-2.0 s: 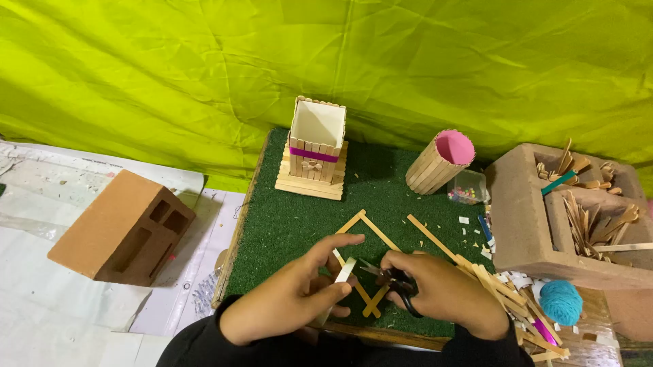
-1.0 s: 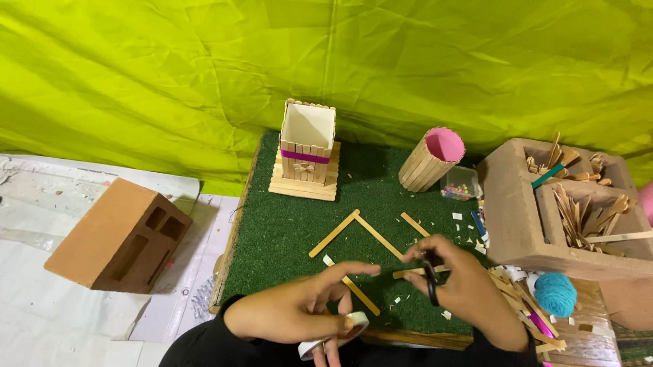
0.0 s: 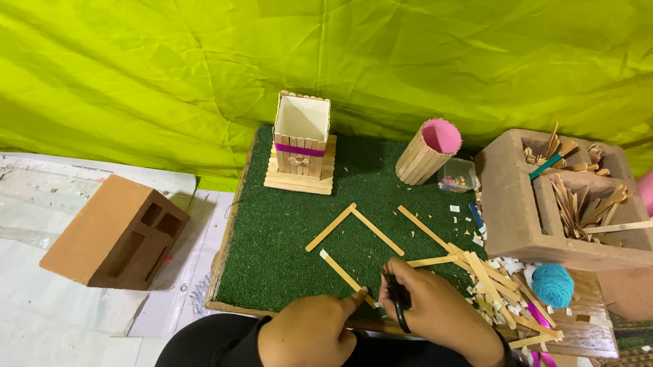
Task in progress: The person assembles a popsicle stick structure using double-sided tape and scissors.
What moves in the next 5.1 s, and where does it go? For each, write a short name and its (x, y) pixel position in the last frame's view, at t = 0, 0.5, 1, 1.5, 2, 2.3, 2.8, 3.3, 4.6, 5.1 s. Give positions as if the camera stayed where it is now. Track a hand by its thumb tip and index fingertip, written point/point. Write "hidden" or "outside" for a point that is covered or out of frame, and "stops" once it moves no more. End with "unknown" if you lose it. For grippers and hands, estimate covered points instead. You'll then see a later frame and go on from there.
black-handled scissors: (395, 294) (388, 291) (379, 294) (389, 294) (379, 293) (376, 291) (388, 284) (387, 285) (394, 289) (399, 294)
left hand: (344, 336)/(360, 294) (342, 338)/(358, 296) (342, 338)/(359, 294) (344, 337)/(359, 300) (344, 340)/(360, 295) (343, 341)/(361, 294) (344, 338)/(359, 293) (340, 336)/(359, 295) (350, 298)/(368, 267) (356, 305)/(371, 278)
right hand: (385, 306)/(389, 291) (383, 304)/(385, 283) (379, 306)/(380, 288) (383, 307)/(383, 292) (379, 308)/(378, 290) (379, 307)/(379, 287) (375, 302)/(385, 281) (381, 302)/(389, 283) (387, 308)/(383, 278) (394, 306)/(388, 279)

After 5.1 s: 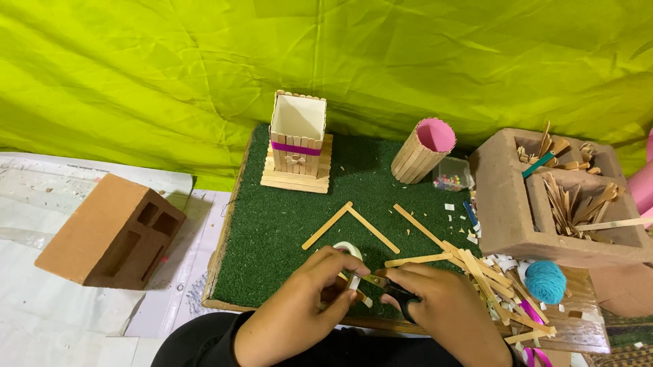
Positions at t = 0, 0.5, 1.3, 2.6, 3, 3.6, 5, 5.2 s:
black-handled scissors: (394, 292) (420, 276) (360, 238) (309, 228) (342, 210) (329, 228) (331, 250) (330, 249)
roll of white double-sided tape: (345, 267) (342, 292) (260, 258) (247, 240) (239, 240) (278, 245) (287, 256) (289, 258)
wooden popsicle stick: (326, 225) (326, 225) (326, 225) (326, 225) (310, 218) (300, 216) stops
left hand: (351, 301)/(365, 275) (333, 317)/(363, 262) (261, 289)/(295, 241) (282, 264)/(295, 248) (259, 266)/(285, 223) (287, 247)/(288, 231) (299, 257)/(306, 234) (300, 258)/(308, 237)
right hand: (389, 303)/(383, 276) (379, 288)/(402, 240) (336, 256)/(342, 252) (307, 244)/(314, 242) (319, 226)/(324, 214) (314, 246)/(314, 210) (324, 279)/(337, 249) (335, 268)/(337, 243)

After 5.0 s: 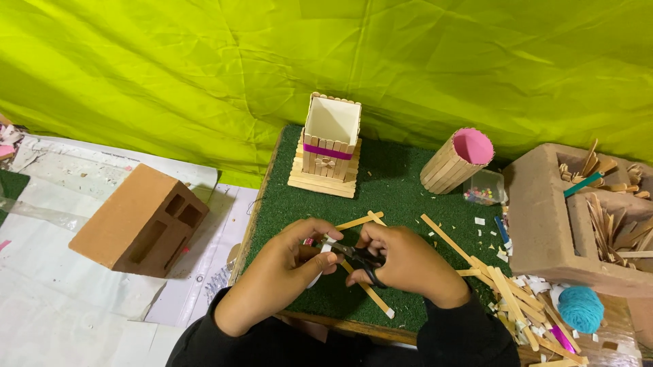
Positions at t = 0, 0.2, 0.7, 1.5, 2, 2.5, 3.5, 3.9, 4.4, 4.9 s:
black-handled scissors: (360, 258) (358, 257) (403, 212) (406, 223) (387, 220) (401, 205) (395, 205) (411, 200) (408, 210) (389, 230)
roll of white double-sided tape: (319, 261) (322, 263) (328, 277) (337, 289) (276, 213) (288, 213) (289, 213) (287, 214) (275, 219) (320, 259)
wooden popsicle stick: (380, 221) (380, 221) (380, 221) (380, 221) (380, 221) (380, 221) (380, 221) (380, 221) (380, 221) (367, 244)
left hand: (331, 263)/(339, 240) (332, 264)/(342, 243) (334, 275)/(352, 219) (345, 286)/(369, 228) (289, 244)/(315, 219) (330, 240)/(348, 216) (327, 244)/(349, 219) (327, 237)/(342, 216) (286, 230)/(285, 188) (334, 260)/(333, 243)
right hand: (352, 287)/(367, 258) (363, 277)/(366, 251) (376, 236)/(379, 219) (373, 237)/(376, 231) (363, 233)/(365, 234) (385, 217)/(384, 218) (383, 217)/(386, 219) (390, 207)/(399, 207) (395, 224)/(407, 216) (364, 252)/(379, 232)

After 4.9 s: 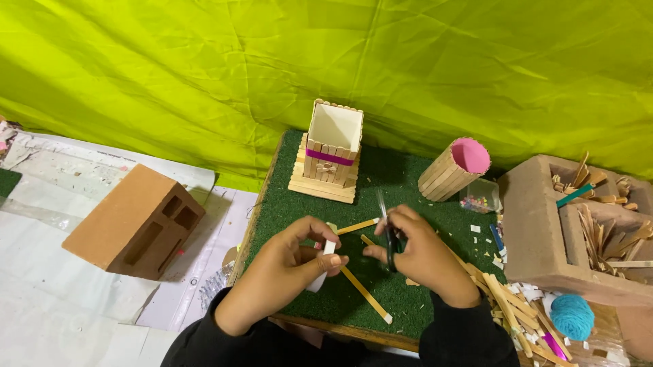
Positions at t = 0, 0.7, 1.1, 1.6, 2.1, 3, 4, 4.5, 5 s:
black-handled scissors: (390, 234) (377, 254) (368, 265) (373, 267) (417, 230) (385, 225) (379, 227) stops
roll of white double-sided tape: (322, 261) (316, 259) (331, 273) (331, 276) (340, 295) (296, 239) (305, 239) stops
wooden popsicle stick: (373, 247) (386, 257) stops
left hand: (336, 263)/(336, 246) (333, 257)/(333, 245) (343, 276)/(351, 252) (345, 278)/(352, 255) (349, 292)/(370, 231) (326, 262)/(350, 236) (343, 257)/(352, 229) stops
right hand: (365, 256)/(379, 236) (361, 285)/(374, 237) (361, 299)/(368, 256) (370, 285)/(380, 263) (383, 240)/(382, 227) (374, 241)/(371, 242) (376, 245)/(374, 244) (378, 247)/(371, 244) (371, 244)/(375, 243)

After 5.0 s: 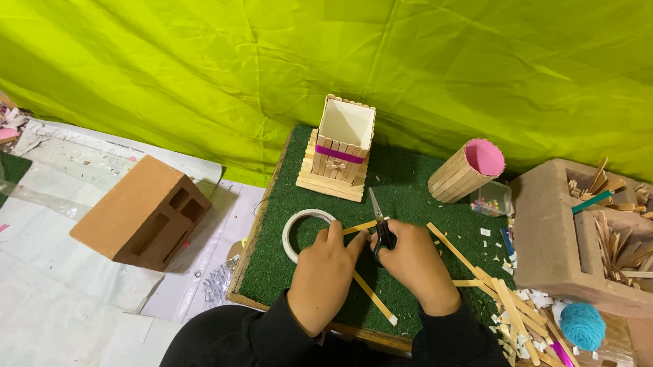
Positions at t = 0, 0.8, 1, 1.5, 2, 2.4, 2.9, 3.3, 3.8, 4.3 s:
black-handled scissors: (383, 228) (387, 226) (392, 226) (407, 221) (411, 213) (391, 224) (369, 254) (367, 254) (376, 256) (396, 234)
roll of white double-sided tape: (311, 236) (311, 237) (309, 237) (318, 243) (327, 247) (322, 236) (325, 235) (333, 237) (333, 246) (333, 250)
wooden popsicle stick: (357, 227) (357, 227) (357, 227) (353, 193) (385, 214) (371, 218) stops
left hand: (348, 254)/(359, 228) (353, 254)/(362, 233) (348, 257)/(364, 231) (335, 248)/(334, 236) (340, 253)/(344, 237) (334, 240)/(343, 224) (336, 243)/(345, 223) (344, 254)/(354, 234) (341, 257)/(359, 230) (344, 259)/(364, 234)
right hand: (377, 244)/(381, 243) (384, 245)/(385, 242) (381, 240)/(391, 225) (371, 236)/(388, 216) (381, 215)/(391, 209) (359, 243)/(379, 211) (354, 290)/(369, 250) (358, 285)/(375, 254) (368, 285)/(376, 240) (366, 243)/(373, 230)

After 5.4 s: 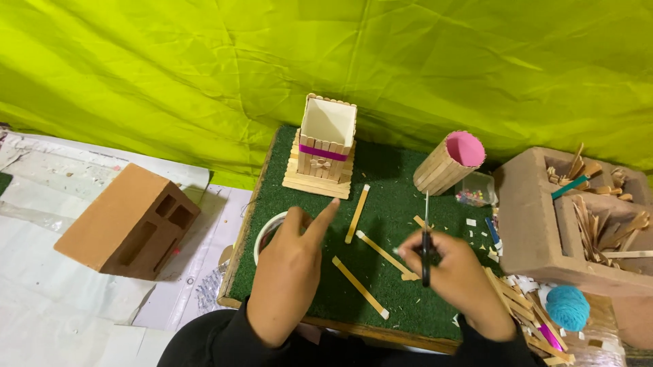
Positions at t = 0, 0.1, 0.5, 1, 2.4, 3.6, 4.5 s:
black-handled scissors: (425, 245) (432, 261) (431, 268) (431, 273) (427, 292) (431, 288) (424, 282)
left hand: (314, 243)/(335, 201) (314, 240)/(331, 204) (389, 289)/(401, 261) (397, 301)/(404, 268) (400, 300)/(404, 268) (397, 297)/(401, 268) (306, 251)/(312, 216)
right hand: (401, 254)/(401, 257) (412, 273)/(410, 274) (420, 286)/(416, 283) (419, 289)/(416, 284) (416, 299)/(420, 287) (417, 294)/(418, 277) (416, 294)/(417, 281)

